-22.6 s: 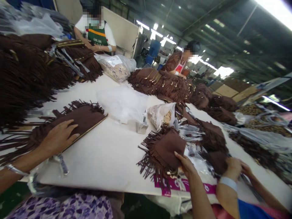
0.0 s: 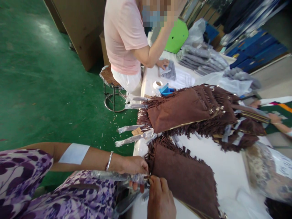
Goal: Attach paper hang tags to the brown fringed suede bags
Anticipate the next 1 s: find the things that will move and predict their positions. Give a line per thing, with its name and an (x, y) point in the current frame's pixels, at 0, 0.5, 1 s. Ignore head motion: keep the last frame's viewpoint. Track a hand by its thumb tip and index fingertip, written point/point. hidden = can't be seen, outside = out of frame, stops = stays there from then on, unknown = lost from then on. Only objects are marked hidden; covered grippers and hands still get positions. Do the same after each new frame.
plastic-wrapped strap with metal clasp: (121, 178) (132, 189) (135, 189)
left hand: (151, 179)/(149, 180) (148, 162)/(147, 166) (156, 154)/(154, 158)
right hand: (152, 182)/(150, 180) (152, 182)/(153, 176) (153, 170)/(149, 167)

